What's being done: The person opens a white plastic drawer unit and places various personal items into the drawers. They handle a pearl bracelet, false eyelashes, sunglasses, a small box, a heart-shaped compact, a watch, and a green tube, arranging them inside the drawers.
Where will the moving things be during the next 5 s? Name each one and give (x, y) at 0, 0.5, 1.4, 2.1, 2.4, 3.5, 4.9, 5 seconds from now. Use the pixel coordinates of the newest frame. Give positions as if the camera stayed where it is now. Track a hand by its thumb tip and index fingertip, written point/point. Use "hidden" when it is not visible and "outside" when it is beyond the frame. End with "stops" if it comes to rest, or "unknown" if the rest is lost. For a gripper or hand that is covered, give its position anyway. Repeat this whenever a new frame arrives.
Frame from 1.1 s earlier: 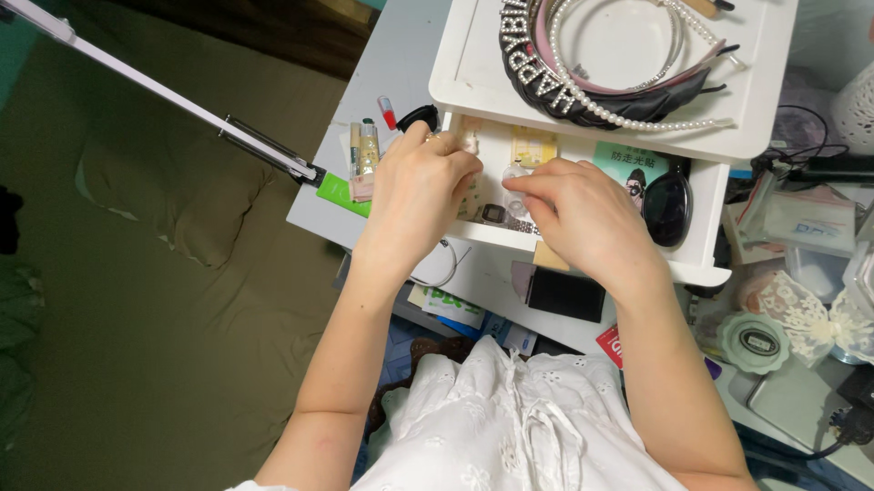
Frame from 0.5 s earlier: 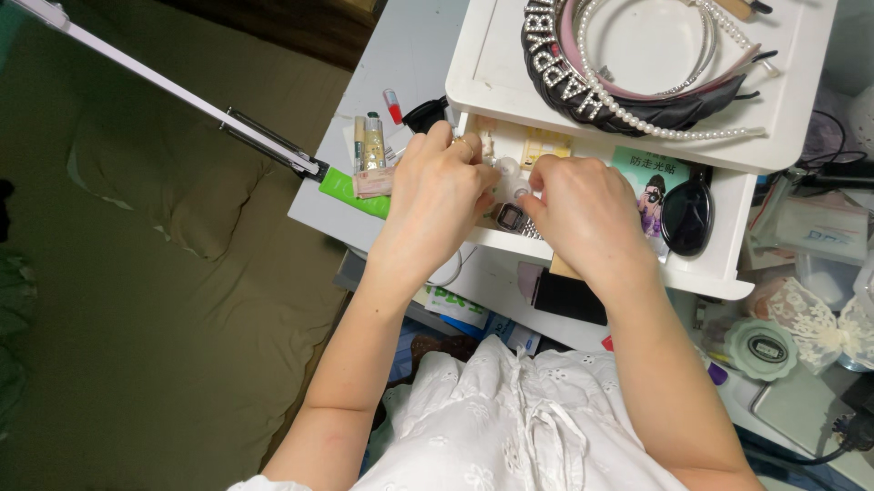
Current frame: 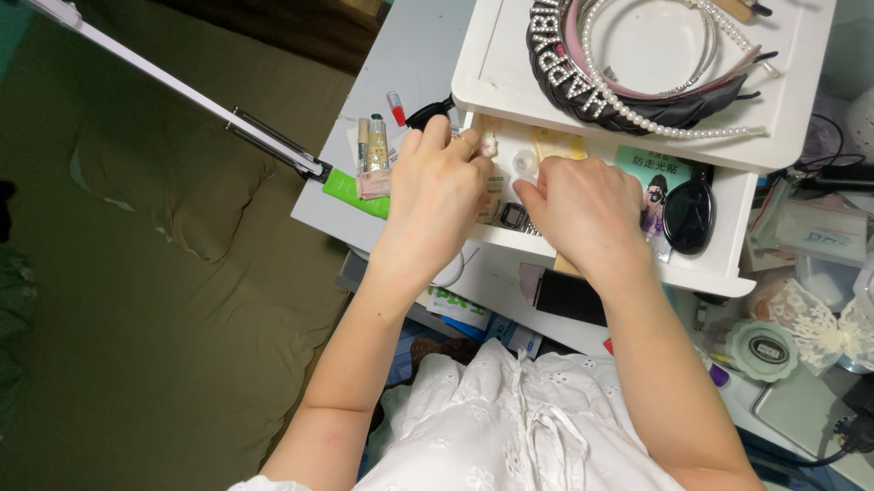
green tube in blister pack: hidden hidden hidden (697, 217) (697, 217) (763, 253) (637, 208) (633, 201)
left hand: (477, 193)/(477, 178) (465, 188)/(466, 176) (819, 304)/(863, 286) (643, 279)/(637, 263) (666, 265)/(660, 240) (741, 345)/(753, 269) (597, 228)/(605, 177) (603, 213)/(618, 187)
right hand: (519, 187)/(548, 193) (515, 190)/(533, 188) (807, 290)/(807, 264) (696, 302)/(701, 270) (705, 288)/(707, 267) (753, 257)/(733, 246) (796, 247)/(805, 238) (768, 233)/(772, 225)

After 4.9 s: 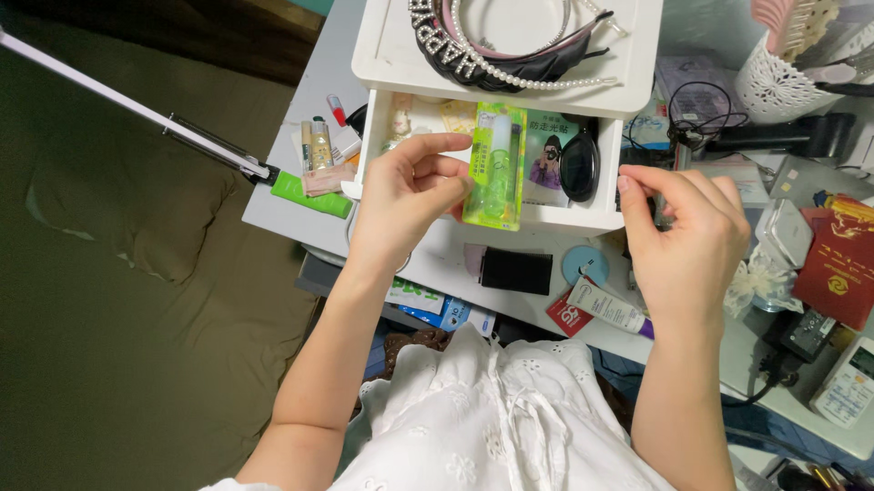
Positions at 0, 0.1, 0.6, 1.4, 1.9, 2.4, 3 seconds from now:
green tube in blister pack: (496, 166) (497, 162) (525, 154) (538, 155) (538, 155) (546, 160) (555, 150)
left hand: (462, 186)/(467, 142) (472, 175)/(484, 152) (501, 149)/(511, 136) (528, 169)/(512, 159) (543, 184)/(526, 174) (545, 181)/(531, 173) (563, 165)/(553, 136)
right hand: (625, 184)/(629, 175) (604, 176)/(604, 168) (557, 165)/(562, 140) (590, 143)/(584, 134) (583, 141)/(590, 140) (585, 172)/(596, 170) (607, 160)/(616, 152)

